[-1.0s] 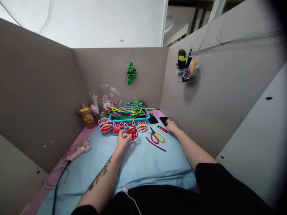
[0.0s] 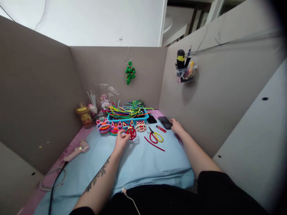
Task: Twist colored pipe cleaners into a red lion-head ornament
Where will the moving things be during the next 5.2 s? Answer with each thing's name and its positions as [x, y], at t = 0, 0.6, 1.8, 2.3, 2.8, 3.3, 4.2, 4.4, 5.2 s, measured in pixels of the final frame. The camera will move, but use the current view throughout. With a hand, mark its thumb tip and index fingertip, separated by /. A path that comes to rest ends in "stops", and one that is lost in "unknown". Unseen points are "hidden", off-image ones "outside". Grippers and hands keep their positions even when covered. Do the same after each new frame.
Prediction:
right hand: [173, 128]/[169, 121] [135, 134]/[134, 132] [135, 132]/[135, 134] [134, 134]/[135, 136] [135, 133]/[137, 137] [135, 133]/[136, 135] [133, 135]/[134, 136] stops

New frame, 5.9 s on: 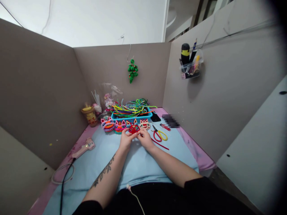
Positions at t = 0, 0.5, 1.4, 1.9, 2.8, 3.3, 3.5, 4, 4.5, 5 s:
left hand: [137, 133]/[129, 129] [136, 133]/[128, 129] [139, 138]/[132, 130] [136, 132]/[130, 127] [136, 132]/[129, 128] [135, 132]/[129, 129] [137, 133]/[131, 128] [136, 131]/[132, 128] [136, 132]/[135, 132] [138, 134]/[136, 133]
right hand: [136, 135]/[137, 136] [138, 134]/[138, 132] [138, 134]/[139, 137] [140, 131]/[141, 134] [138, 132]/[138, 135] [141, 130]/[140, 129] [138, 133]/[138, 134] [140, 129]/[141, 132] [138, 132]/[139, 133] [139, 131]/[141, 134]

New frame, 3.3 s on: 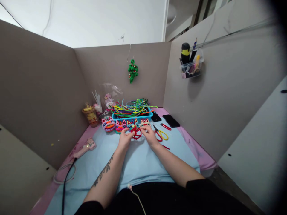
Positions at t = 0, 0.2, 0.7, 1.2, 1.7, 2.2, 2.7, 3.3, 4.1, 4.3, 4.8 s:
left hand: [136, 131]/[130, 129] [138, 133]/[132, 128] [136, 131]/[132, 128] [137, 132]/[135, 132] [139, 134]/[136, 133] [138, 133]/[134, 133] [140, 136]/[137, 134] [137, 134]/[134, 133] stops

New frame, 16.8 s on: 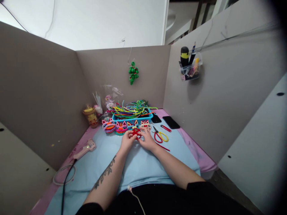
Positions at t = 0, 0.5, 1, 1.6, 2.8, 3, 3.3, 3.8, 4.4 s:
right hand: [139, 138]/[137, 135] [141, 134]/[140, 134] [141, 135]/[139, 136] [139, 136]/[139, 138] [141, 132]/[141, 132] [140, 133]/[140, 133] stops

